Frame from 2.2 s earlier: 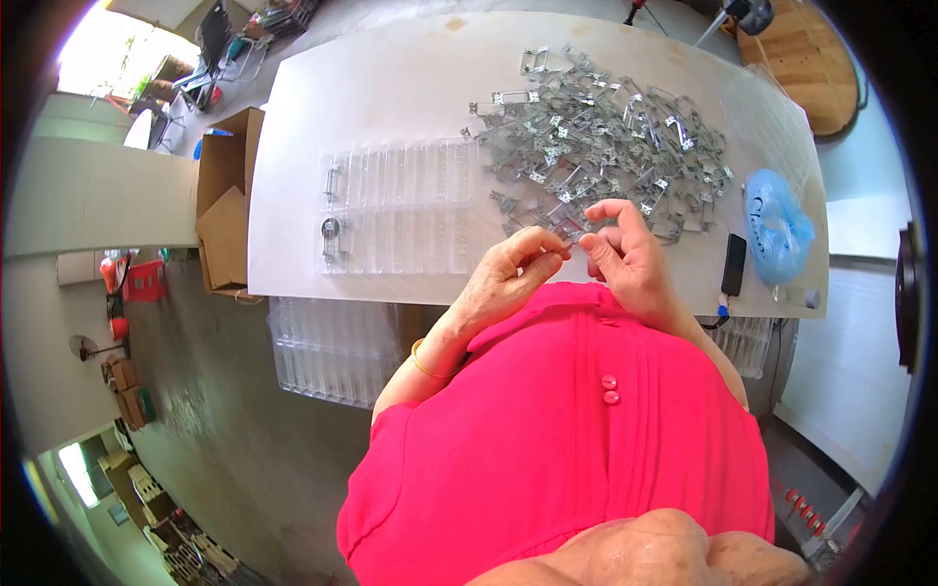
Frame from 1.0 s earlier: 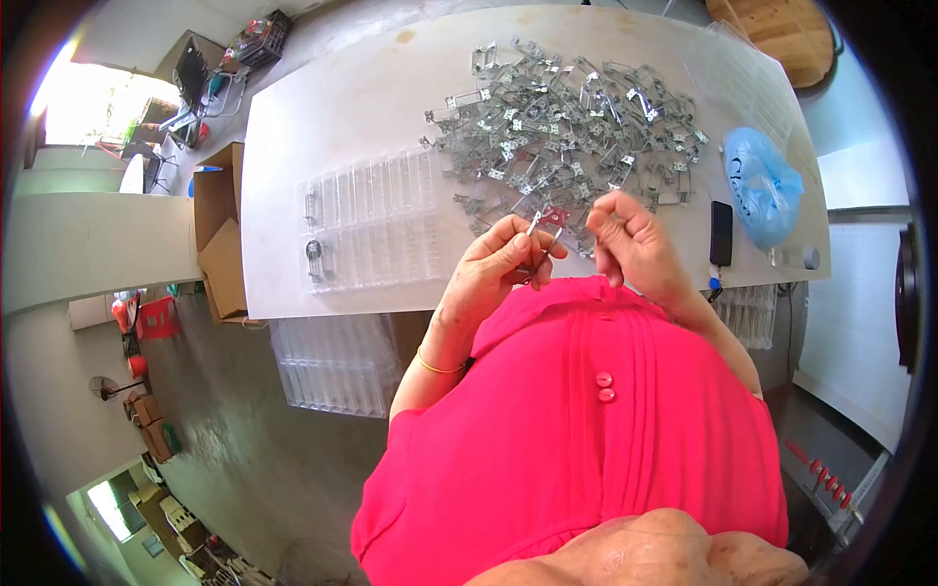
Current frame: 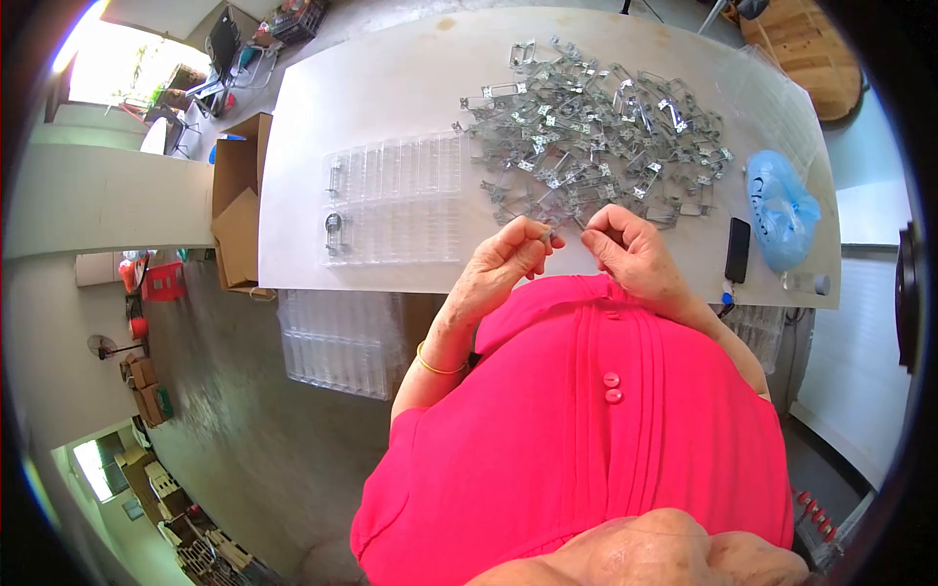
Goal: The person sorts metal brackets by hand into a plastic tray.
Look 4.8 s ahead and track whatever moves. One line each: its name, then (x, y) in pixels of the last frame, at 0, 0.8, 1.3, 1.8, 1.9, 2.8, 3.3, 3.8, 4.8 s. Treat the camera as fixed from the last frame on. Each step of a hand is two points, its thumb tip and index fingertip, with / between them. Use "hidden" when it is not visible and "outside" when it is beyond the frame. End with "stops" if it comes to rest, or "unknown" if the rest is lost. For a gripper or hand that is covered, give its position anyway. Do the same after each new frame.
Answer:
metal bracket: (551, 236) (519, 236) (573, 223) (608, 212) (603, 215) (496, 172) (501, 205) (561, 226) (544, 251)
thin metal pin: (579, 226) (535, 228) (620, 203) (619, 207) (610, 206) (556, 183) (556, 184) (583, 204) (587, 191)
left hand: (542, 241)/(551, 249) (504, 245)/(513, 254) (555, 221)/(567, 240) (596, 218)/(600, 228) (595, 222)/(597, 229) (480, 186)/(502, 150) (488, 188)/(520, 181) (563, 210)/(584, 218) (547, 267)/(544, 245)
right hand: (587, 236)/(592, 245) (548, 226)/(543, 237) (628, 192)/(628, 203) (629, 212)/(636, 208) (621, 212)/(628, 208) (567, 173)/(570, 173) (563, 195)/(562, 196) (599, 215)/(598, 215) (549, 225)/(552, 236)

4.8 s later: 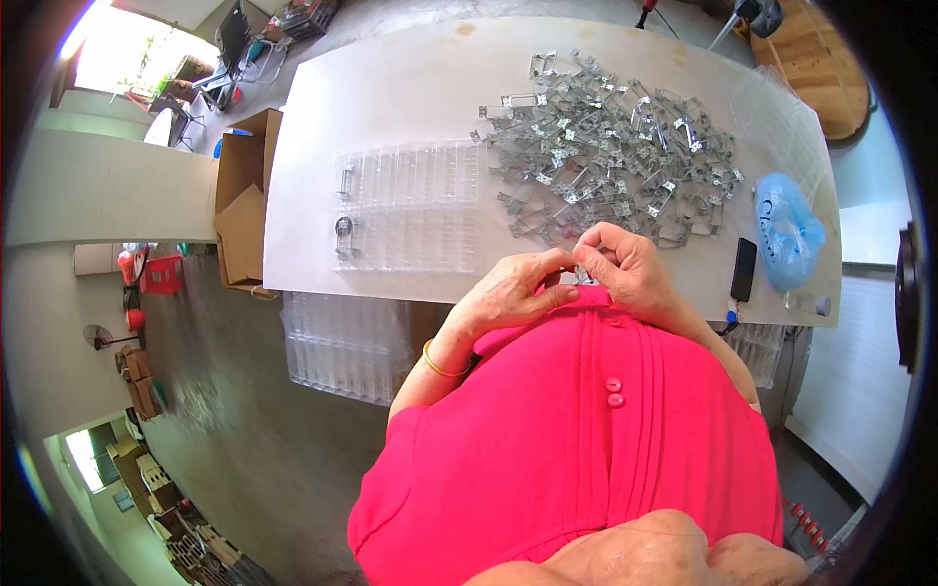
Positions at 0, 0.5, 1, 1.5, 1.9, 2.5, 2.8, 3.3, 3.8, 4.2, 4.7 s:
metal bracket: (575, 274) (530, 243) (558, 237) (622, 235) (636, 253) (578, 254) (541, 235) (558, 215) (600, 244) (607, 228) (565, 228)
thin metal pin: (622, 219) (624, 212) (591, 218) (632, 232) (623, 226) (608, 216) (559, 219) (570, 224) (614, 209) (633, 209) (596, 206)
left hand: (577, 290)/(572, 267) (534, 237)/(554, 251) (550, 220)/(585, 235) (616, 249)/(615, 239) (628, 263)/(627, 253) (578, 247)/(593, 265) (532, 216)/(562, 237) (551, 226)/(553, 223) (600, 243)/(593, 202) (591, 251)/(594, 236) (550, 255)/(546, 251)
right hand: (583, 249)/(583, 260) (609, 211)/(604, 217) (613, 230)/(618, 225) (642, 239)/(636, 231) (651, 232)/(641, 244) (619, 202)/(618, 208) (580, 227)/(583, 224) (582, 233)/(589, 236) (627, 223)/(627, 220) (643, 217)/(642, 215) (602, 213)/(599, 211)

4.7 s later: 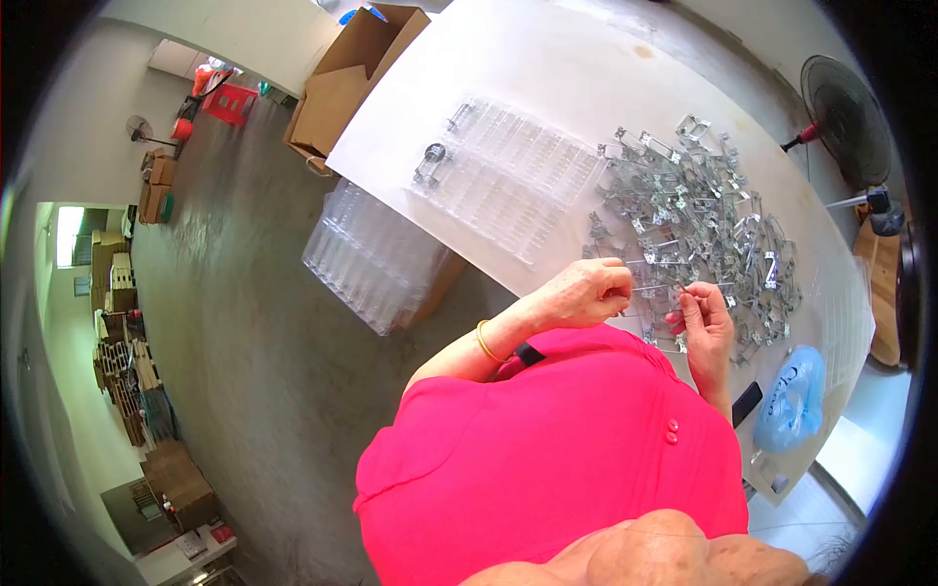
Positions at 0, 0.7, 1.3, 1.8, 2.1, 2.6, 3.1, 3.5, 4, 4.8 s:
metal bracket: (649, 290) (454, 168) (456, 121) (462, 119) (463, 122) (462, 119) (467, 118) stops
thin metal pin: (683, 289) (612, 257) (607, 261) (603, 269) (600, 269) (600, 270) (602, 278) (610, 277) (605, 286) (690, 367)
left hand: (624, 303)/(622, 297) (458, 180)/(456, 183) (466, 129)/(464, 129) (469, 127)/(465, 128) (469, 130)/(466, 130) (464, 133)/(464, 128) (467, 133)/(461, 126) (465, 124)/(459, 120) (571, 207)/(566, 206) (657, 261)/(661, 257)
right hand: (685, 298)/(683, 294) (619, 266)/(620, 260) (612, 273)/(613, 268) (607, 276)/(607, 277) (604, 277)/(604, 275) (605, 278)/(605, 279) (605, 287)/(608, 287) (613, 289)/(615, 289) (613, 303)/(613, 302) (693, 382)/(694, 380)

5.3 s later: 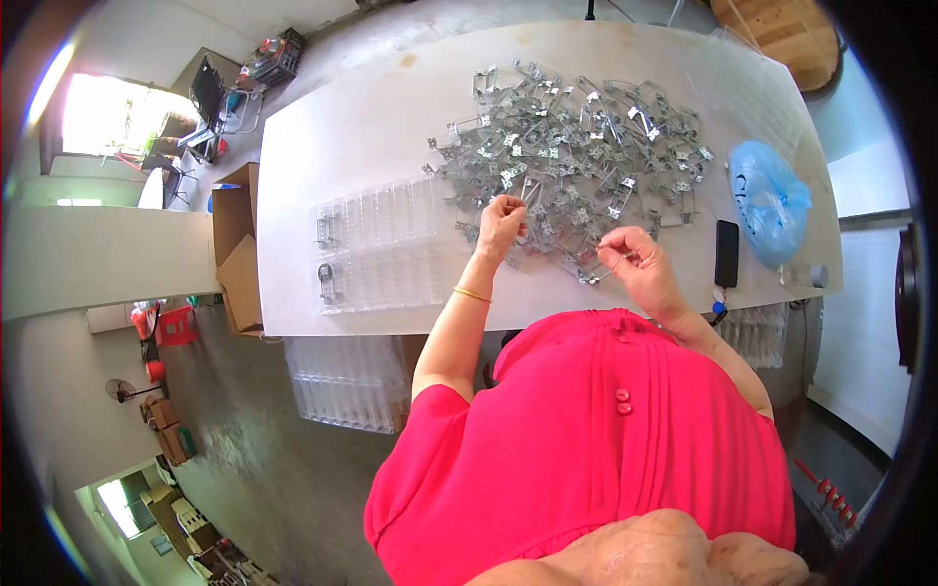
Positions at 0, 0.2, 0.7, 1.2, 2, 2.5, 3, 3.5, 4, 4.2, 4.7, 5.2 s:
thin metal pin: (599, 246) (588, 207) (484, 228) (513, 227) (565, 227) (532, 236) (499, 245) (467, 254) (511, 246) (534, 254) (505, 256) (476, 257)
metal bracket: (526, 193) (524, 205) (469, 276) (450, 271) (548, 236) (534, 258) (460, 265) (413, 287) (490, 252) (526, 261) (527, 276) (460, 262)
left hand: (524, 211)/(523, 206) (530, 226)/(533, 222) (458, 254)/(477, 264) (441, 236)/(458, 264) (536, 236)/(549, 259) (533, 275)/(528, 274) (477, 304)/(471, 299) (404, 256)/(416, 283) (476, 262)/(488, 285) (517, 273)/(523, 285) (519, 287)/(521, 306) (443, 260)/(451, 289)
right hand: (605, 256)/(606, 251) (595, 221)/(595, 217) (497, 235)/(497, 230) (489, 231)/(489, 228) (579, 238)/(583, 238) (548, 256)/(547, 242) (487, 255)/(489, 263) (480, 264)/(476, 263) (524, 259)/(522, 257) (545, 252)/(543, 244) (548, 236)/(551, 250) (494, 264)/(502, 262)

